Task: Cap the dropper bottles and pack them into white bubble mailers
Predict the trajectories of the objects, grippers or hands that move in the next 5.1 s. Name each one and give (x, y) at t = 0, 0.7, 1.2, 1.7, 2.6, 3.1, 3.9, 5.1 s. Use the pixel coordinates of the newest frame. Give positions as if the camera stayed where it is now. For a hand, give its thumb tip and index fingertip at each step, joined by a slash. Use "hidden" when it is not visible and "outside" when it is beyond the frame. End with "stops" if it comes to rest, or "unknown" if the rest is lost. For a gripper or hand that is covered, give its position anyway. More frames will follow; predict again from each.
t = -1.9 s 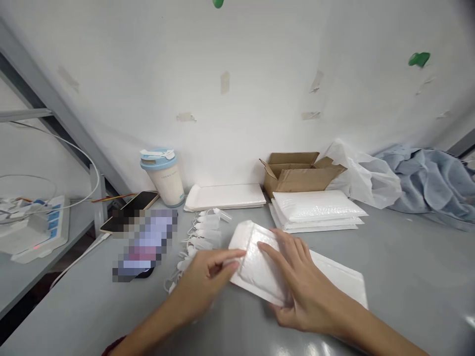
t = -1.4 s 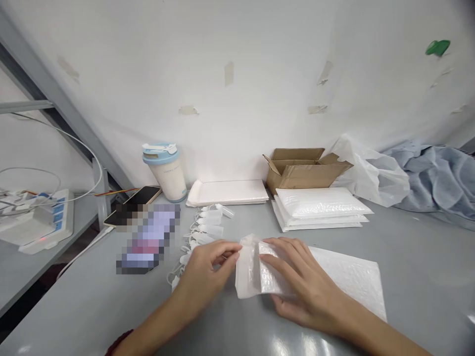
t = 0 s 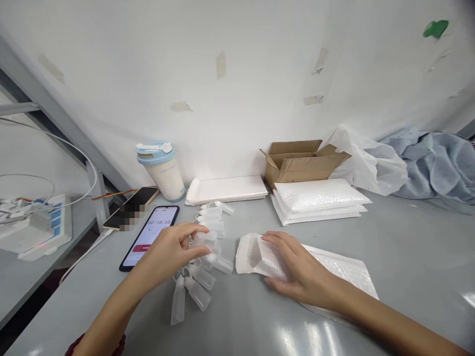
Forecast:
white bubble mailer: (308, 274) (308, 274) (311, 271) (310, 274) (310, 273) (310, 271) (315, 275) (316, 269)
small translucent dropper bottle: (203, 239) (190, 235) (246, 251) hidden hidden hidden hidden hidden
small translucent dropper bottle: (220, 263) (220, 263) (220, 267) (219, 270) (231, 248) hidden hidden hidden
small translucent dropper bottle: (225, 208) (225, 208) (225, 208) (225, 208) (225, 208) (225, 208) (225, 208) (240, 230)
left hand: (210, 244)/(210, 233) (199, 237)/(200, 226) (237, 254)/(246, 245) (219, 254)/(228, 257) (233, 244)/(232, 233) (237, 258)/(245, 247) (243, 292)/(263, 305) (242, 229)/(239, 220)
right hand: (272, 277)/(261, 241) (275, 279)/(261, 241) (277, 274)/(262, 240) (277, 276)/(262, 242) (278, 275)/(262, 242) (277, 277)/(261, 241) (280, 288)/(258, 250) (282, 274)/(264, 243)

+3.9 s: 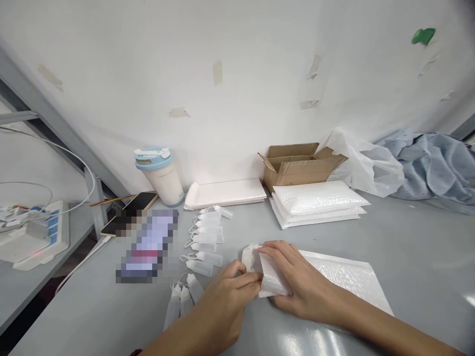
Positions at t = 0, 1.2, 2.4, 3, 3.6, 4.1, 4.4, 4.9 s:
white bubble mailer: (315, 280) (317, 274) (319, 284) (310, 297) (289, 279) (277, 286) (289, 302) (402, 323)
small translucent dropper bottle: (224, 213) (239, 235) hidden hidden hidden hidden hidden hidden
left hand: (243, 299)/(264, 312) (241, 234)/(238, 225) (254, 277)/(263, 286) (261, 279)/(276, 300) (246, 244)/(238, 227) (263, 265)/(269, 275) (252, 259)/(257, 268) (279, 240)/(272, 240)
right hand: (281, 294)/(258, 256) (282, 279)/(264, 248) (275, 307)/(255, 264) (279, 257)/(281, 271) (288, 236)/(290, 251) (276, 256)/(268, 247) (281, 256)/(279, 251) (287, 241)/(285, 248)

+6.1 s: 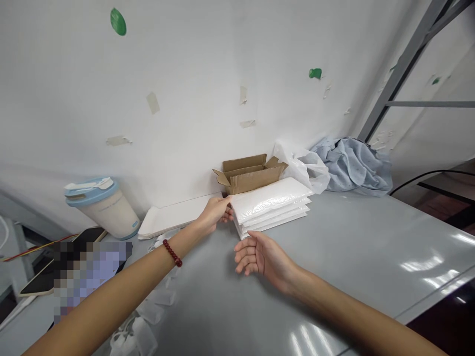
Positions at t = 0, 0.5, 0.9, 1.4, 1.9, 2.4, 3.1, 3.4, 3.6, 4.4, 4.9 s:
white bubble mailer: (177, 215) (184, 213) (180, 213) (156, 217) (189, 272) (205, 279) (230, 295) (237, 289) (237, 289) (235, 288) (240, 293)
small translucent dropper bottle: (160, 297) (160, 297) (160, 297) (160, 297) (160, 297) (160, 297) (160, 297) (160, 297) (163, 298) (197, 279) hidden
left hand: (237, 202)/(236, 204) (203, 215)/(199, 214) (187, 215)/(197, 212) (163, 226)/(175, 222) (209, 322)/(225, 304) (162, 255)/(169, 238) (198, 282)/(184, 305) (161, 271)/(160, 285) (154, 295)/(161, 292) (182, 284)/(188, 283) (193, 295)/(191, 317)
right hand: (248, 231)/(237, 250) (246, 232)/(237, 250) (243, 234)/(235, 253) (237, 237)/(233, 257) (222, 345)/(216, 256) (232, 303)/(216, 256) (229, 313)/(203, 282) (232, 292)/(212, 268) (231, 293)/(211, 271) (228, 298)/(213, 267) (228, 303)/(209, 274)

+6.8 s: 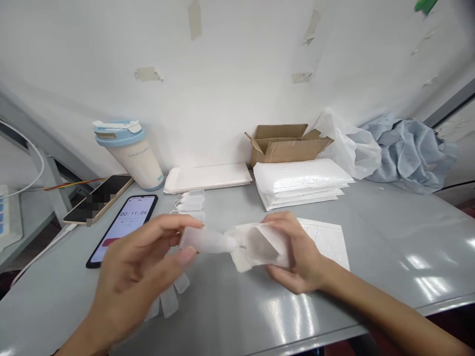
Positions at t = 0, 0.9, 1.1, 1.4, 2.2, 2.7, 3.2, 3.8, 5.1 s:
white bubble mailer: (293, 246) (295, 255) (299, 257) (298, 257) (291, 257) (290, 252) (298, 253) stops
small translucent dropper bottle: hidden (185, 231) (185, 231) (185, 231) (187, 230) (192, 220) (218, 243) (236, 247) hidden
left hand: (189, 240)/(199, 229) (235, 260)/(237, 276) (236, 263)/(240, 282) (236, 266)/(247, 277) (183, 231)/(194, 223) (192, 226)/(197, 213) (224, 242)/(226, 236) (228, 248)/(229, 254) (236, 273)/(252, 269)
right hand: (271, 261)/(268, 230) (261, 273)/(239, 239) (262, 274)/(239, 241) (261, 276)/(237, 245) (259, 278)/(239, 238) (266, 265)/(243, 232) (264, 262)/(245, 231) (267, 262)/(263, 250) (267, 267)/(251, 236)

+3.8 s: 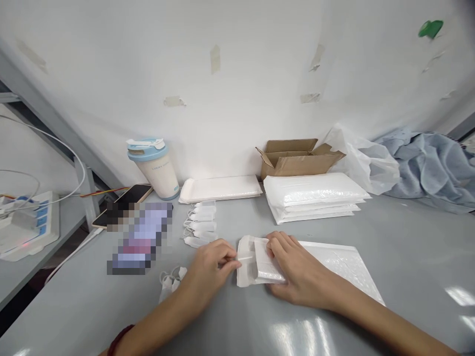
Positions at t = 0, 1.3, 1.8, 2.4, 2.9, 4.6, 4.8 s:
white bubble mailer: (312, 270) (309, 271) (311, 270) (308, 270) (308, 273) (323, 268) (335, 261)
left hand: (239, 260)/(239, 267) (246, 288)/(263, 284) (251, 284)/(259, 290) (249, 328)/(254, 303) (236, 256)/(237, 241) (257, 291)/(267, 298) (264, 286)/(267, 298)
right hand: (278, 279)/(274, 266) (278, 284)/(261, 250) (279, 289)/(255, 256) (275, 297)/(250, 259) (261, 299)/(252, 243) (281, 286)/(285, 306) (271, 281)/(272, 270)

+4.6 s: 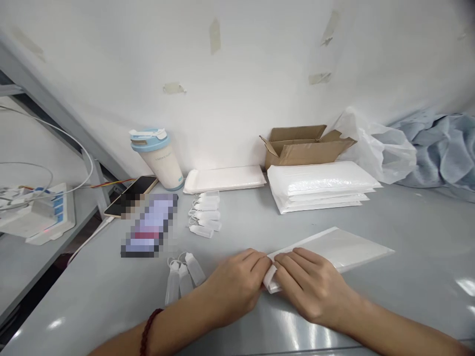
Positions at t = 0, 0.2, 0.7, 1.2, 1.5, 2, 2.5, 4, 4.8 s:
white bubble mailer: (327, 256) (337, 248) (348, 238) (352, 233) stops
white bubble mailer: (225, 178) (225, 178) (225, 178) (225, 178) (225, 178) (229, 177) (227, 177) (287, 255) (303, 274)
left hand: (260, 276)/(270, 283) (267, 271)/(269, 283) (312, 244)/(308, 251) (306, 233)/(310, 246) (255, 197)/(255, 200) (232, 185)/(231, 179) (235, 183)/(234, 175) (230, 230)/(238, 221) (257, 266)/(250, 281)
right hand: (284, 272)/(287, 290) (274, 267)/(275, 257) (306, 223)/(310, 228) (312, 216)/(312, 221) (310, 217)/(311, 225) (304, 224)/(304, 229) (301, 224)/(301, 231) (294, 220)/(288, 227) (282, 298)/(252, 256)

